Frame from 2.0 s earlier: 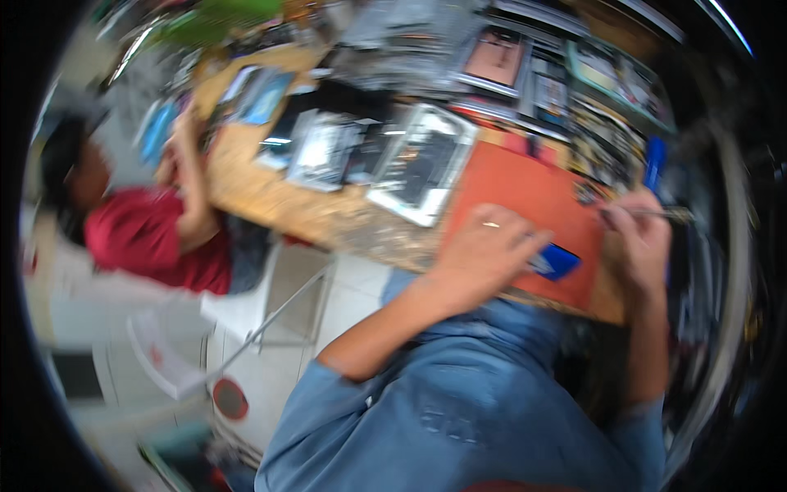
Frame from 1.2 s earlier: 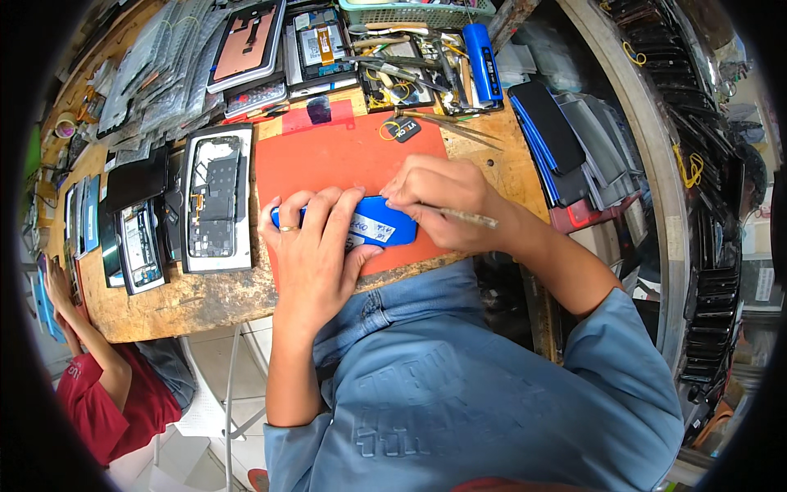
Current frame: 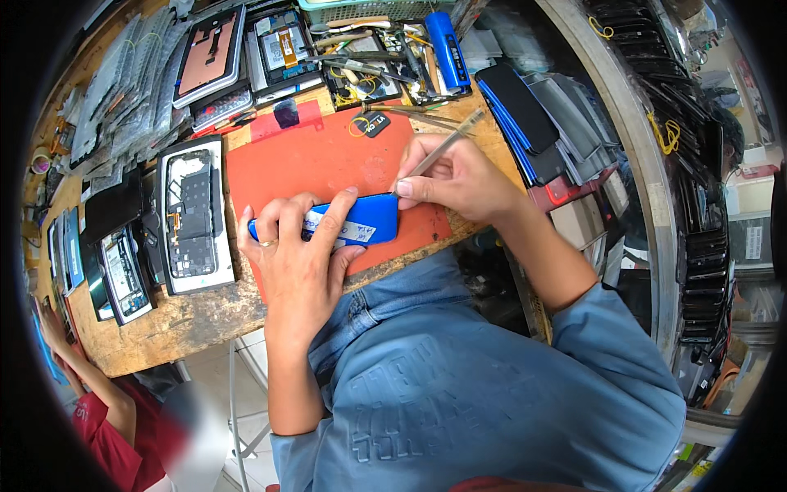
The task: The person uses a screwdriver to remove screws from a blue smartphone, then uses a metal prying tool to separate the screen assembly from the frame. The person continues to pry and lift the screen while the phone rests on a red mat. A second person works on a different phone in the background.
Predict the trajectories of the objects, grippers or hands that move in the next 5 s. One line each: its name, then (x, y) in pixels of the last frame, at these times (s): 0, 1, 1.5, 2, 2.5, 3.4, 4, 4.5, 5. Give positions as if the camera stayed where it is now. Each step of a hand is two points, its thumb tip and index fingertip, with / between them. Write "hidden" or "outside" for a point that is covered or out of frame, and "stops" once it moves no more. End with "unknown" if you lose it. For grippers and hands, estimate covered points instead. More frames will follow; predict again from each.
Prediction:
blue smartphone body: (330, 223) (324, 208) (275, 169) (300, 200) (286, 199) (263, 203) (262, 225) (259, 232) (252, 223)
blue phone back cover with labels: (334, 224) (324, 209) (269, 177) (294, 206) hidden hidden (268, 241) (258, 247) (247, 238)
flat metal prying tool: (438, 151) (442, 173) (425, 177) (389, 180) (383, 205) (382, 224) (388, 256) (392, 273) (391, 278)
left hand: (356, 249)/(346, 195) (340, 242)/(298, 182) (327, 192)/(229, 151) (293, 180)/(260, 162) (273, 173)/(245, 177) (252, 200)/(227, 205) (238, 235)/(219, 248) (230, 251)/(218, 254) (214, 241)/(200, 236)
right hand: (396, 195)/(402, 187) (382, 193)/(387, 190) (328, 187)/(337, 186) (317, 202)/(328, 193) (320, 220)/(331, 209) (329, 234)/(336, 228) (345, 252)/(349, 249) (353, 265)/(358, 255) (350, 261)/(354, 252)

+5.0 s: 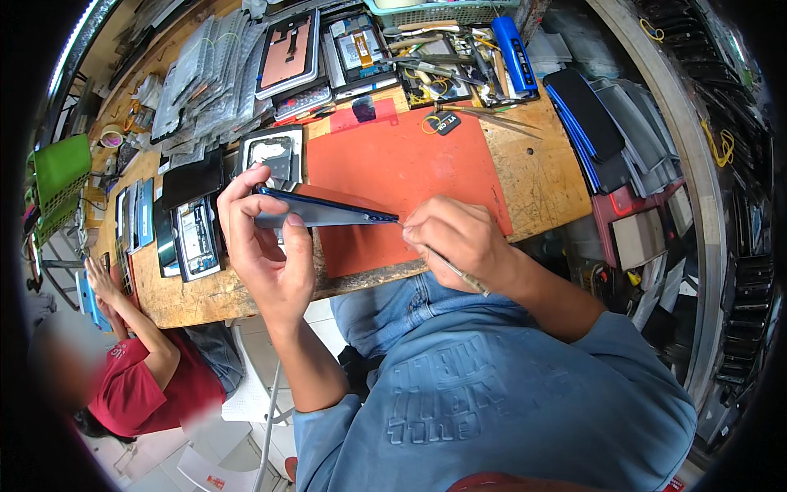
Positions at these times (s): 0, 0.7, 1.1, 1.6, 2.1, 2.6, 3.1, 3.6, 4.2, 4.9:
blue smartphone body: (328, 203) (326, 194) (327, 195) (324, 200) (305, 211) (316, 208) (335, 215) (344, 227) (324, 179) (331, 142)
blue phone back cover with labels: (322, 215) (317, 215) (316, 218) (316, 222) (286, 231) (298, 231) (325, 244) (360, 258) (314, 197) (297, 186)
flat metal prying tool: (448, 263) (445, 254) (510, 215) (457, 130) (469, 130) stops
shallow silver metal tray: (628, 122) (628, 122) (628, 122) (628, 122) (628, 122) (629, 124) (624, 95) (301, 159) (320, 156) (320, 156)
left hand: (291, 214)/(279, 209) (286, 228)/(275, 198) (287, 236)/(276, 199) (282, 246)/(276, 205) (257, 252)/(245, 212) (264, 249)/(256, 209) (295, 259)/(287, 234) (326, 274)/(327, 266) (352, 210)/(316, 173) (323, 210)/(311, 190)
right hand: (415, 248)/(420, 240) (410, 234)/(415, 232) (476, 194)/(483, 187) (485, 174)/(486, 152) (513, 191)/(516, 184) (639, 170)/(646, 163) (643, 168)/(643, 168) (373, 185)/(355, 141) (369, 214)/(348, 188) (359, 167)/(383, 173)

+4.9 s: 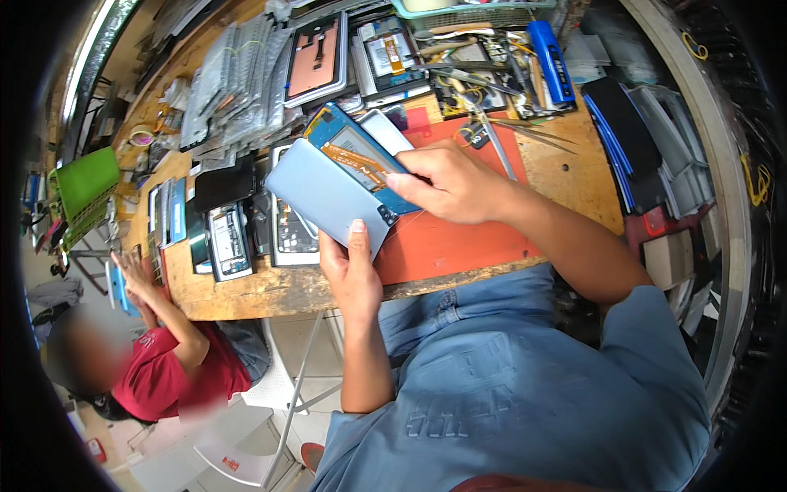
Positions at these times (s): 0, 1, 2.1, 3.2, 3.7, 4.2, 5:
blue smartphone body: (363, 157) (443, 59) (452, 55) (443, 65) (439, 68) (427, 79) (395, 123)
blue phone back cover with labels: (330, 197) (278, 173) (348, 175) (311, 184) (298, 198) (284, 200) (265, 211)
shallow silver metal tray: (375, 138) (375, 138) (351, 175) (310, 186) (297, 200) (283, 202) (266, 213)
left hand: (355, 222)/(344, 200) (298, 207)/(291, 198) (277, 219)/(281, 181) (340, 227)/(254, 206) (311, 249)/(253, 223) (300, 241)/(243, 228) (377, 179)/(364, 149)
right hand: (390, 184)/(414, 189) (469, 54)/(449, 68) (475, 49)/(455, 65) (464, 60)/(448, 78) (461, 63)/(450, 88) (449, 77)/(447, 102) (426, 113)/(404, 128)

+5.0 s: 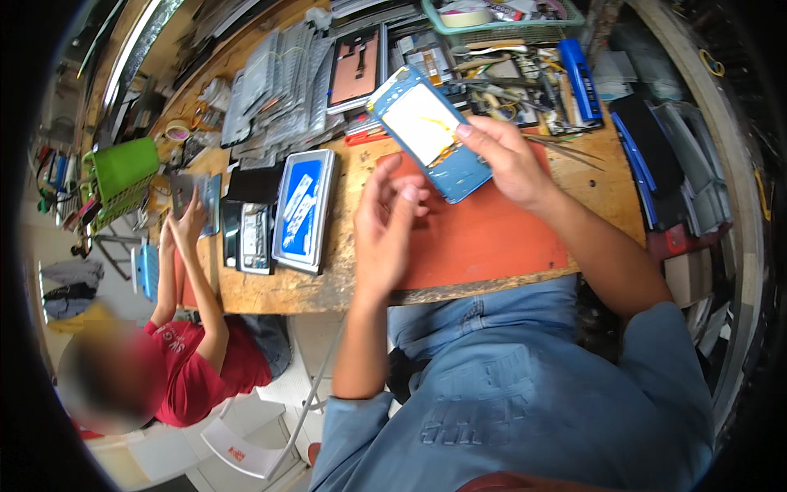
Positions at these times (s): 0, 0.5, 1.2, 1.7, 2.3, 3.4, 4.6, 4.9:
blue smartphone body: (430, 134) (420, 103) (459, 130) (351, 100) (299, 105) (299, 114) stops
blue electric screwdriver: (580, 81) (580, 81) (580, 81) (576, 74) (492, 119) (452, 216) (442, 219) (442, 218)
left hand: (411, 187)/(399, 157) (414, 129)/(405, 97) (437, 135)/(443, 125) (298, 120)/(336, 75) (263, 126)/(285, 74) (262, 136)/(294, 80) (250, 148)/(295, 81) (247, 151)/(299, 79)
right hand: (460, 126)/(439, 139) (467, 127)/(456, 114) (481, 97)/(484, 103) (566, 79)/(585, 69) (476, 85)/(465, 93) (427, 212)/(416, 195) (419, 217)/(405, 196) (419, 215)/(405, 194)

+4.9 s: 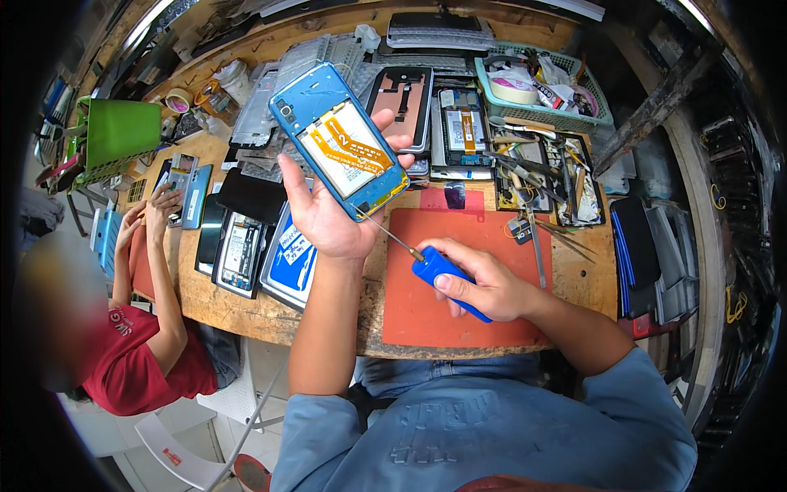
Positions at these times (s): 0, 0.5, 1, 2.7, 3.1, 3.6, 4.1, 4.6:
blue smartphone body: (339, 141) (330, 142) (335, 141) (301, 140) (304, 140) (307, 142) (318, 141) (356, 145)
blue electric screwdriver: (451, 283) (454, 275) (456, 276) (461, 270) (463, 266) (465, 264) (469, 255) (475, 249)
left hand: (271, 161)/(352, 102) (260, 165)/(332, 100) (266, 161)/(338, 102) (236, 167)/(298, 102) (240, 166)/(303, 101) (240, 170)/(302, 103) (251, 164)/(318, 105) (290, 157)/(367, 118)
right hand: (435, 279)/(417, 250) (440, 269)/(423, 241) (440, 269)/(422, 240) (448, 264)/(426, 237) (449, 259)/(428, 232) (450, 256)/(428, 229) (452, 248)/(429, 224) (457, 237)/(435, 215)

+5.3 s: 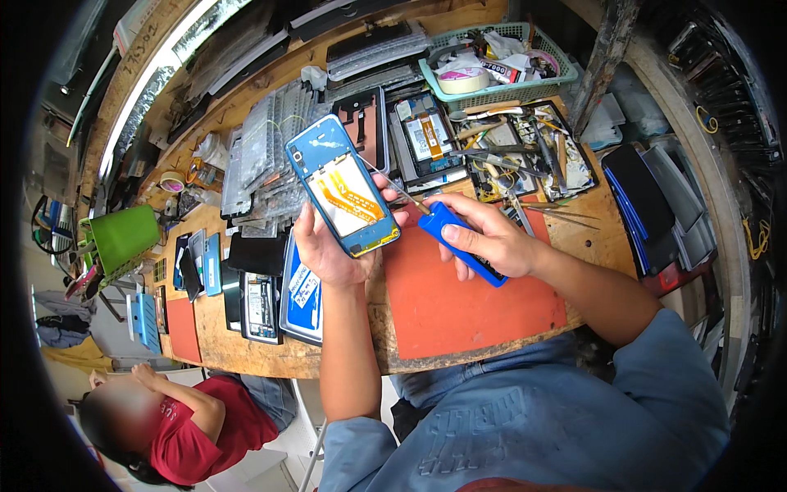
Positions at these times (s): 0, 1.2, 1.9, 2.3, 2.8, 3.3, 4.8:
blue smartphone body: (343, 186) (348, 188) (368, 185) (370, 187) (369, 185) (374, 187) (367, 187)
blue electric screwdriver: (462, 244) (461, 239) (468, 224) (469, 220) (471, 220) (476, 213) (487, 203)
left hand: (289, 206)/(353, 162) (308, 207)/(360, 166) (381, 192)/(385, 177) (386, 195)/(389, 178) (381, 194)/(386, 177) (386, 194)/(396, 179) (375, 197)/(384, 179)
right hand: (443, 230)/(423, 209) (443, 229)/(425, 201) (452, 213)/(434, 184) (449, 215)/(431, 189) (452, 216)/(432, 190) (458, 205)/(437, 175) (467, 199)/(444, 171)

